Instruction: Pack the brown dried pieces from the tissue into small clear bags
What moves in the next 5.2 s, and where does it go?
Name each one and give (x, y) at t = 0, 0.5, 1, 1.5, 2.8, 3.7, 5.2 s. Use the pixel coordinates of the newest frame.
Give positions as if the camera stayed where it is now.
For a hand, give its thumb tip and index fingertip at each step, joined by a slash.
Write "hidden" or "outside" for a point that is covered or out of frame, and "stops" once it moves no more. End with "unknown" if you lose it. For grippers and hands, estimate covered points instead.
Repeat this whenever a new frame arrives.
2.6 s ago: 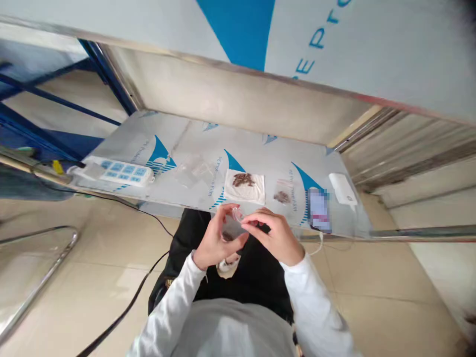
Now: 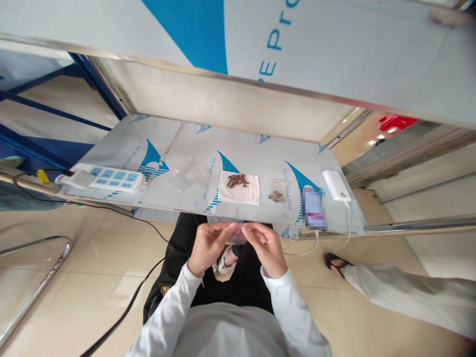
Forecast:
small clear zip bag: (237, 235) (279, 192) stops
small clear zip bag: hidden hidden (189, 174) (192, 184) (228, 219) (230, 226) (212, 232)
left hand: (237, 226)/(243, 228) (212, 209)/(218, 209) (199, 177)/(195, 178) (203, 189)/(201, 191) (237, 227)/(236, 225) (235, 231)/(235, 235) (222, 232)/(219, 227)
right hand: (246, 229)/(240, 228) (285, 181)/(287, 181) (269, 228)/(271, 217) (253, 229)/(253, 219) (240, 228)/(230, 226) (243, 226)/(233, 220) (234, 178)/(236, 174)

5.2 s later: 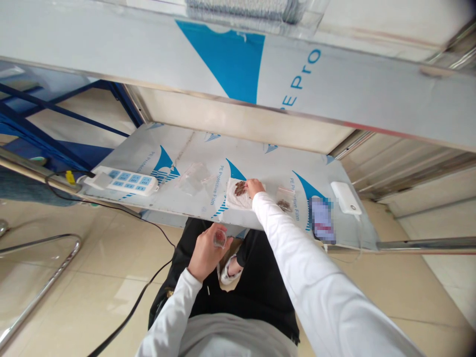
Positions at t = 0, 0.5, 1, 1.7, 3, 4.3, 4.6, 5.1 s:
small clear zip bag: (219, 238) (229, 222) (236, 219) hidden (229, 231) (238, 220) (242, 224) (245, 232)
pinch of brown dried pieces: (245, 187) (250, 194) (235, 214) hidden hidden hidden hidden hidden
left hand: (230, 238)/(226, 233) (238, 220)/(234, 213) (247, 221)/(243, 211) (242, 222)/(242, 211) (238, 227)/(231, 218) (235, 220)/(234, 220) (237, 223)/(237, 221) (244, 229)/(242, 228)
right hand: (241, 186)/(243, 182) (248, 185)/(247, 184) (237, 216)/(235, 212) (234, 221)/(228, 224) (250, 201)/(250, 199) (243, 225)/(242, 215) (245, 228)/(246, 225) (250, 233)/(249, 231)

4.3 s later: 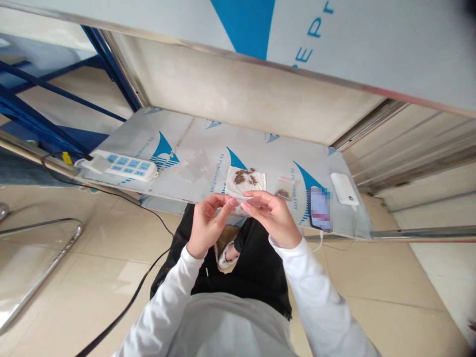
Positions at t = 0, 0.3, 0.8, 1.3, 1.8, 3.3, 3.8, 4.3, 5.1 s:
small clear zip bag: (238, 205) (241, 209) (244, 217) (247, 225) (253, 232) (280, 183) stops
small clear zip bag: hidden hidden hidden hidden hidden (193, 168) (193, 169) (228, 201) (235, 226)
left hand: (236, 203)/(234, 203) (238, 206)/(237, 205) (244, 212)/(242, 212) (253, 217)/(248, 218) (258, 219)/(259, 223) (199, 174)/(193, 176) (195, 171)/(194, 171) (208, 199)/(212, 201) (235, 224)/(234, 229)
right hand: (243, 208)/(242, 198) (245, 211)/(246, 208) (250, 216)/(249, 214) (257, 219)/(253, 224) (264, 220)/(264, 229) (287, 172)/(295, 168) (254, 213)/(258, 202) (238, 200)/(236, 200) (242, 225)/(233, 222)

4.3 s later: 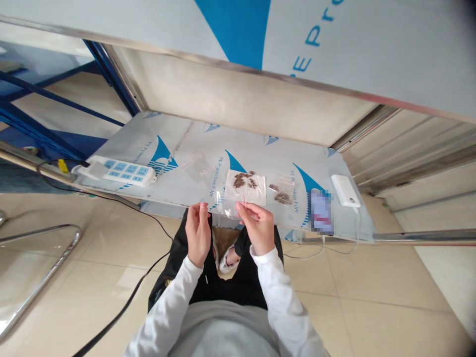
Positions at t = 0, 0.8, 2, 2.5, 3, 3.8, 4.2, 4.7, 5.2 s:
small clear zip bag: (226, 206) (234, 232) (234, 234) (237, 242) (216, 236) (224, 229) (220, 229) (212, 229) (211, 229)
brown dried piece: hidden hidden hidden (253, 185) (250, 182) (221, 222) hidden hidden hidden
left hand: (206, 205)/(210, 207) (234, 231)/(233, 235) (230, 239)/(228, 247) (240, 252)/(243, 229) (226, 238)/(224, 233) (236, 226)/(234, 219) (230, 228)/(228, 219) (224, 228)/(219, 223) (222, 227)/(217, 222)
right hand: (236, 205)/(235, 206) (241, 231)/(232, 228) (241, 241)/(229, 239) (232, 248)/(235, 251) (253, 186)/(250, 183) (228, 230)/(225, 225) (226, 226)/(218, 220) (249, 183)/(247, 181) (251, 181)/(247, 180)

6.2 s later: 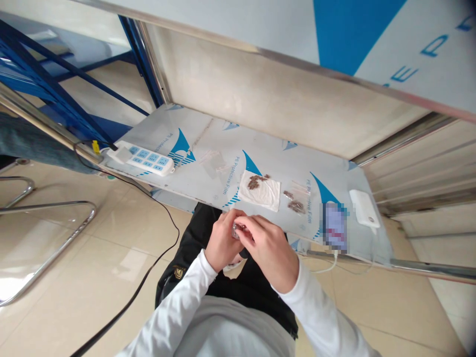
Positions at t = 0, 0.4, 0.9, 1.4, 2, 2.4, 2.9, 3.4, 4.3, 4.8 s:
small clear zip bag: (236, 232) (238, 233) (252, 235) (257, 228) (260, 237) (267, 238) (266, 242) (267, 242) (263, 243) (274, 236)
left hand: (242, 231)/(247, 222) (246, 234)/(248, 223) (248, 226)/(248, 224) (250, 221)/(248, 220) (251, 228)/(249, 228) (254, 229)/(253, 231) (255, 235)/(253, 235) (250, 231)/(246, 237) (260, 239)/(256, 237) (261, 233)/(262, 238)
right hand: (240, 229)/(232, 228) (237, 235)/(233, 227) (260, 227)/(260, 228) (259, 228)/(261, 209) (261, 232)/(259, 229) (266, 236)/(263, 230) (263, 240)/(261, 236) (270, 237)/(267, 235) (265, 240)/(263, 241) (266, 232)/(263, 233)

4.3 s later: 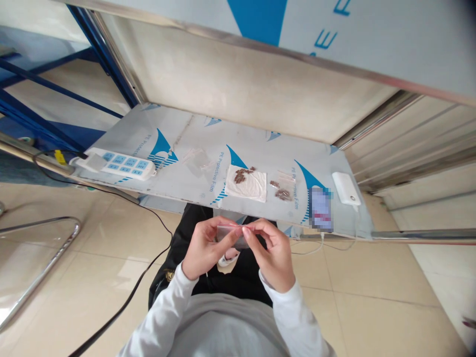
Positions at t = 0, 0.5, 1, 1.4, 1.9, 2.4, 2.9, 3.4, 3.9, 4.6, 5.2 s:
small clear zip bag: (234, 236) (244, 228) (288, 181) stops
small clear zip bag: hidden hidden (200, 165) (198, 161) (228, 211) (239, 219) (235, 220) (234, 222) (238, 234) (217, 225) (223, 209)
left hand: (240, 232)/(238, 230) (242, 225)/(245, 230) (205, 178)/(204, 186) (208, 169)/(204, 165) (229, 204)/(227, 205) (236, 226)/(236, 221) (235, 230)/(230, 243) (246, 242)/(240, 237) (243, 241)/(243, 226) (225, 228)/(224, 218) (230, 211)/(229, 201)
right hand: (246, 232)/(244, 233) (246, 224)/(246, 225) (291, 172)/(301, 169) (287, 204)/(294, 195) (246, 222)/(244, 216) (242, 225)/(236, 223) (244, 229)/(234, 228) (241, 233)/(235, 234) (247, 223)/(243, 227) (244, 181)/(240, 178) (245, 183)/(245, 181)

